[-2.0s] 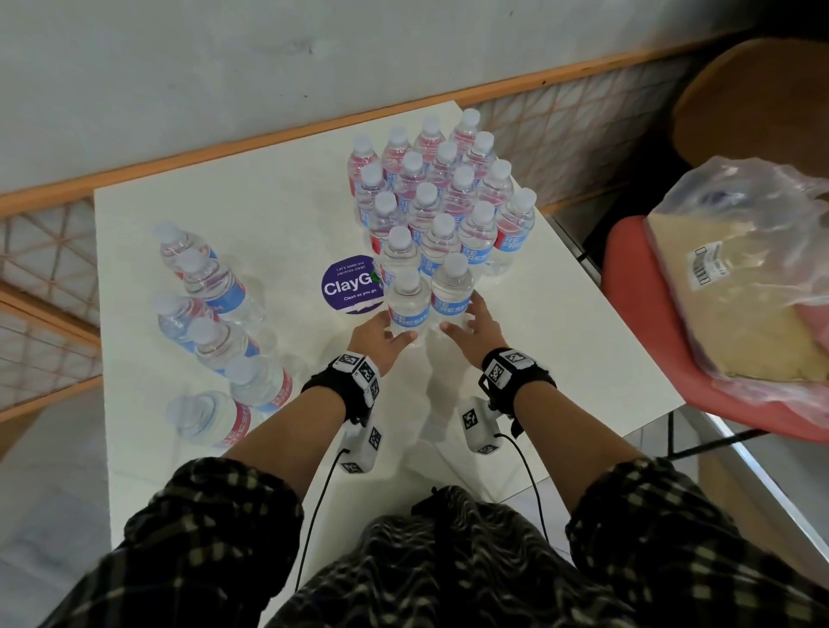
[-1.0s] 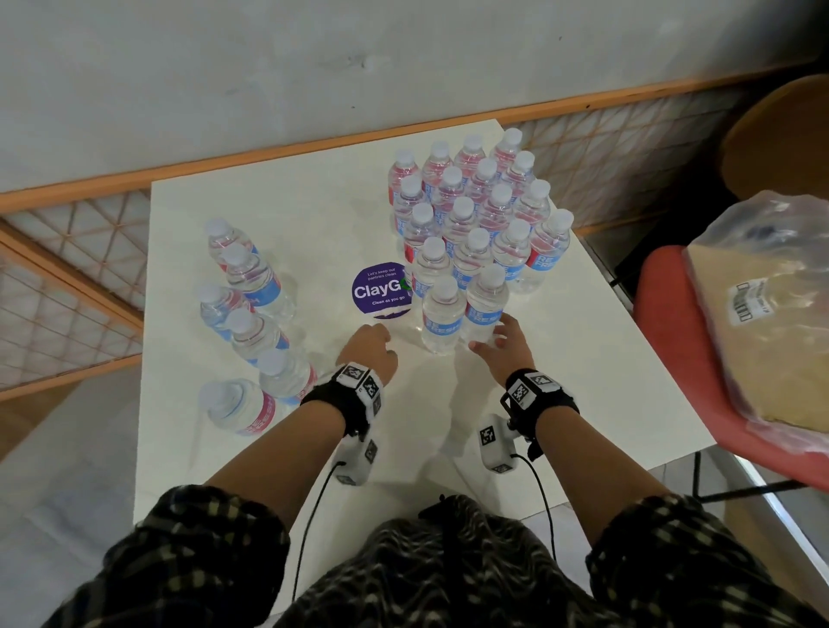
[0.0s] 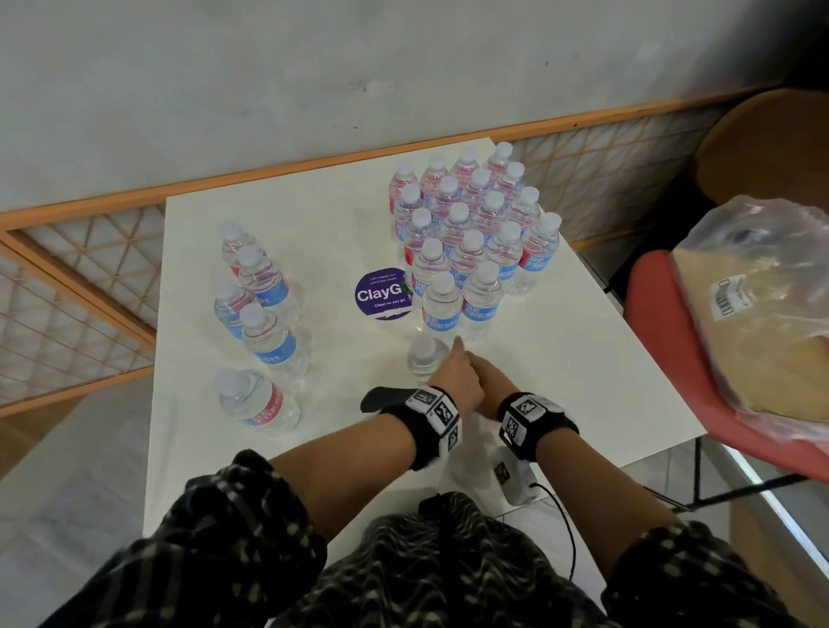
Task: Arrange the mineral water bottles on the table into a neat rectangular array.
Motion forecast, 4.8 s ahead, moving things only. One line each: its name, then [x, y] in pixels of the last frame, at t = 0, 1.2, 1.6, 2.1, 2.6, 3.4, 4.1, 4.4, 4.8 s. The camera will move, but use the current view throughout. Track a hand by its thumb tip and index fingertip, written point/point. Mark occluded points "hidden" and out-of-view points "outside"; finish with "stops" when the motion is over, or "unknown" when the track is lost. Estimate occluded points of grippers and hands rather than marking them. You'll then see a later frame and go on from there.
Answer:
small water bottle with blue and red label: [429, 359] [506, 338] [510, 335] [540, 316] [543, 309] [555, 304] [548, 296] [545, 288] [546, 288]
small water bottle with blue and red label: [271, 339] [265, 313] [316, 314] [393, 339] [455, 347] [521, 314] [506, 293] stops
left hand: [451, 402]/[451, 392] [282, 312]/[244, 286] [325, 303]/[314, 288] [406, 315]/[395, 309] [483, 374]/[457, 329] [542, 347]/[516, 311] [534, 314]/[509, 351] [526, 320]/[514, 347] [519, 320]/[511, 347]
right hand: [455, 392]/[456, 362] [480, 370]/[508, 360] [485, 364]/[510, 354] [519, 349]/[539, 331] [526, 341]/[543, 318] [534, 338]/[548, 315] [542, 329]/[553, 306] [533, 322]/[552, 291] [535, 317]/[548, 292]

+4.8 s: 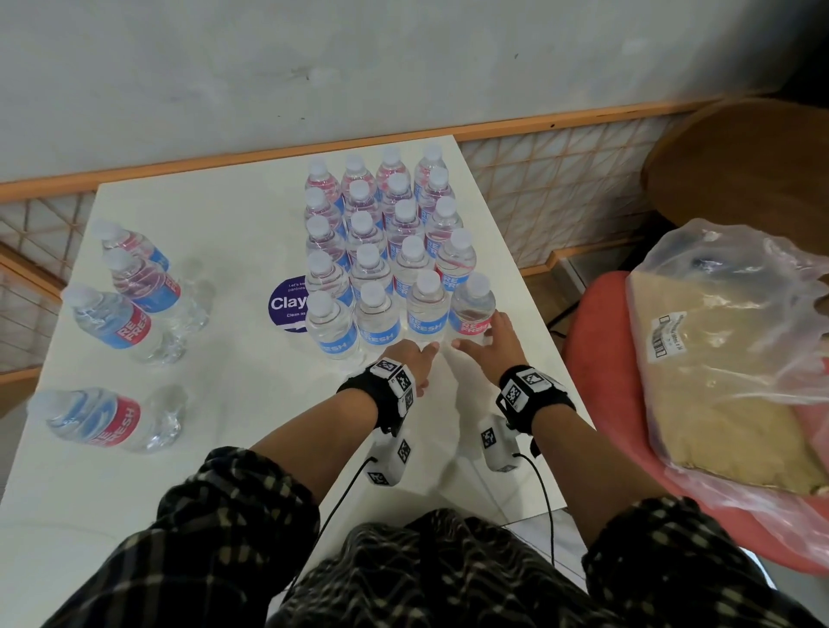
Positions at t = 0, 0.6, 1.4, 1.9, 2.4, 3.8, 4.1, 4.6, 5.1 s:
left hand: [434, 343]/[425, 373] [442, 348]/[428, 361] [420, 292]/[431, 272] [430, 295]/[440, 267] [423, 297]/[434, 261] [403, 300]/[412, 250] [320, 326]/[303, 260] [301, 332]/[296, 314] [142, 272]/[125, 270]
right hand: [453, 341]/[476, 314] [458, 343]/[483, 302] [449, 331]/[477, 305] [455, 330]/[476, 299] [456, 336]/[481, 304] [455, 344]/[478, 332] [422, 362]/[427, 363] [401, 374]/[407, 357] [411, 384]/[416, 374]

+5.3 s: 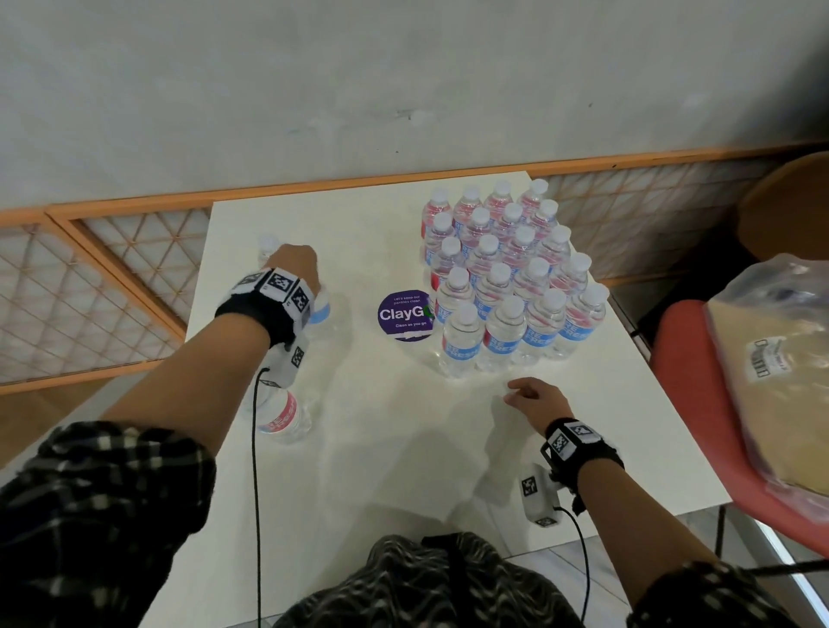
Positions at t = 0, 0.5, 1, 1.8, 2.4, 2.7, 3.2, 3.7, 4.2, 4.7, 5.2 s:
small water bottle with blue and red label: [316, 307] [428, 392] [440, 388] [489, 375] [497, 373] [511, 372] stops
small water bottle with blue and red label: [269, 249] [269, 249] [291, 264] [326, 289] [428, 369] [430, 365] [464, 376] stops
left hand: [312, 278]/[305, 283] [450, 366]/[422, 362] [324, 234]/[305, 218] [325, 262]/[314, 269] [435, 352]/[445, 337] [437, 387]/[432, 341] [465, 408]/[460, 375] [478, 411]/[453, 388] [475, 404]/[456, 382] [475, 406]/[451, 384] [478, 407]/[452, 388]
right hand: [505, 396]/[507, 388] [434, 436]/[442, 396] [433, 418]/[444, 393] [477, 406]/[488, 383] [487, 401]/[497, 375] [497, 403]/[511, 377] [497, 407]/[515, 374] [501, 405]/[518, 373] [503, 405]/[517, 370] stops

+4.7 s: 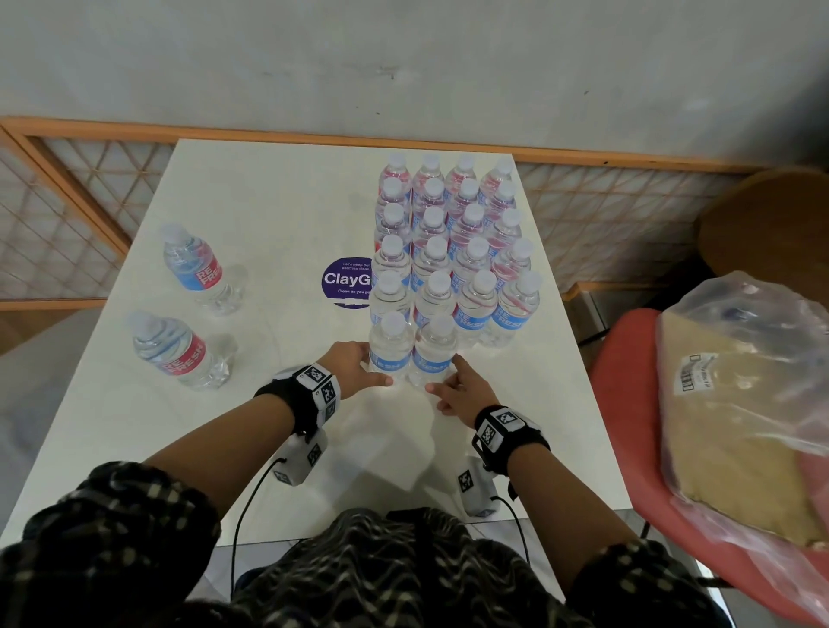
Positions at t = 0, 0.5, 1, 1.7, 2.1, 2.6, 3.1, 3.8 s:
small water bottle with blue and red label: [197, 267] [197, 267] [197, 267] [241, 284] [266, 294] [353, 391] [426, 402] [476, 375]
small water bottle with blue and red label: [176, 348] [176, 348] [176, 348] [176, 348] [176, 348] [176, 348] [176, 348] [211, 339]
left hand: [393, 379]/[378, 355] [395, 381]/[378, 359] [386, 381]/[373, 358] [199, 246]/[185, 216] [267, 299]/[256, 286] [362, 380]/[353, 358] [388, 354]/[373, 349] [235, 308]/[216, 315]
right hand: [426, 384]/[443, 352] [424, 383]/[446, 347] [426, 382]/[444, 353] [431, 394]/[445, 368] [435, 399]/[444, 387] [413, 425]/[415, 406] [409, 441]/[422, 404] [452, 413]/[467, 393]

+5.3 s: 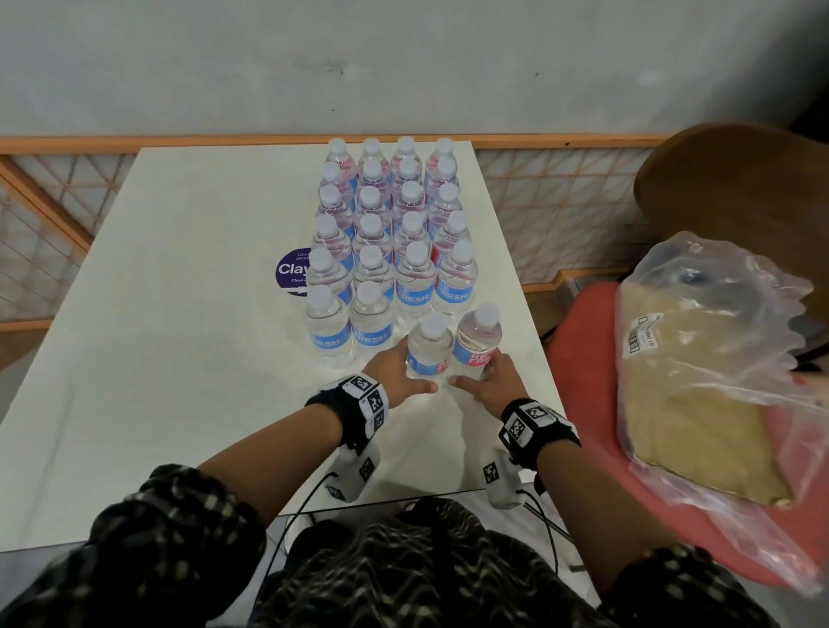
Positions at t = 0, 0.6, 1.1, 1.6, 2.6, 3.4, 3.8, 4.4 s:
small water bottle with blue and red label: [475, 342] [477, 336] [478, 335] [470, 327] [464, 323] [460, 316] stops
small water bottle with blue and red label: [429, 348] [432, 340] [432, 338] [424, 323] [420, 322] stops
left hand: [440, 386]/[425, 339] [442, 378]/[418, 337] [444, 371]/[415, 335] [437, 357]/[402, 355] [421, 314]/[432, 282] [421, 305]/[430, 272] [279, 310]/[285, 242] [340, 357]/[304, 270]
right hand: [443, 380]/[464, 355] [452, 375]/[476, 345] [459, 370]/[478, 346] [455, 364]/[477, 331] [455, 359]/[472, 329] [451, 351]/[468, 322] [449, 351]/[464, 318] [448, 346]/[464, 316]

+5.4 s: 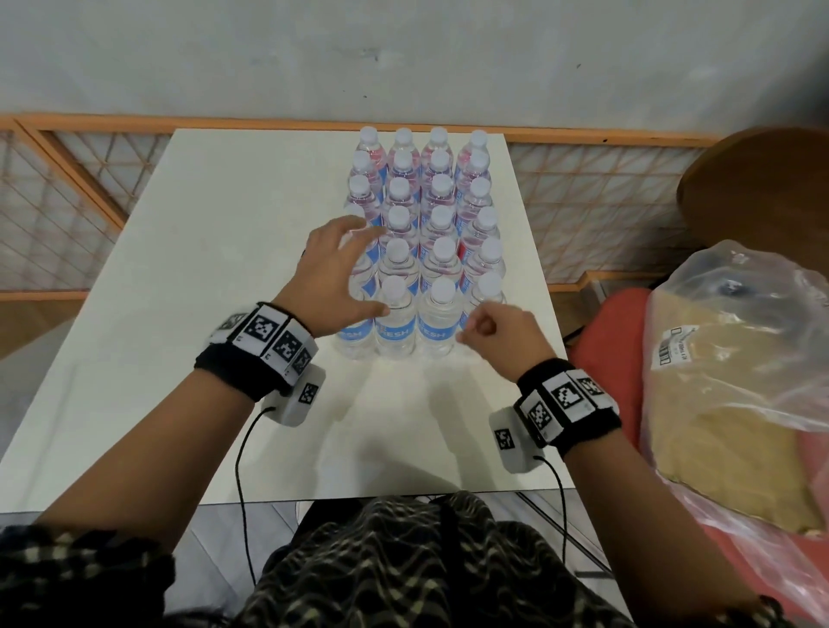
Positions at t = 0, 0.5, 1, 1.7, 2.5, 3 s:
small water bottle with blue and red label: [487, 293] [487, 293] [487, 293] [474, 314] [461, 344] [475, 315]
left hand: [386, 309]/[376, 225] [395, 300]/[405, 281] [367, 310]/[383, 254] [352, 318]/[369, 281] [390, 295]/[406, 274] [353, 308]/[364, 282]
right hand: [460, 338]/[471, 336] [438, 307]/[430, 276] [488, 280]/[498, 244] [476, 310]/[494, 269] [436, 299]/[439, 267] [479, 307]/[486, 276]

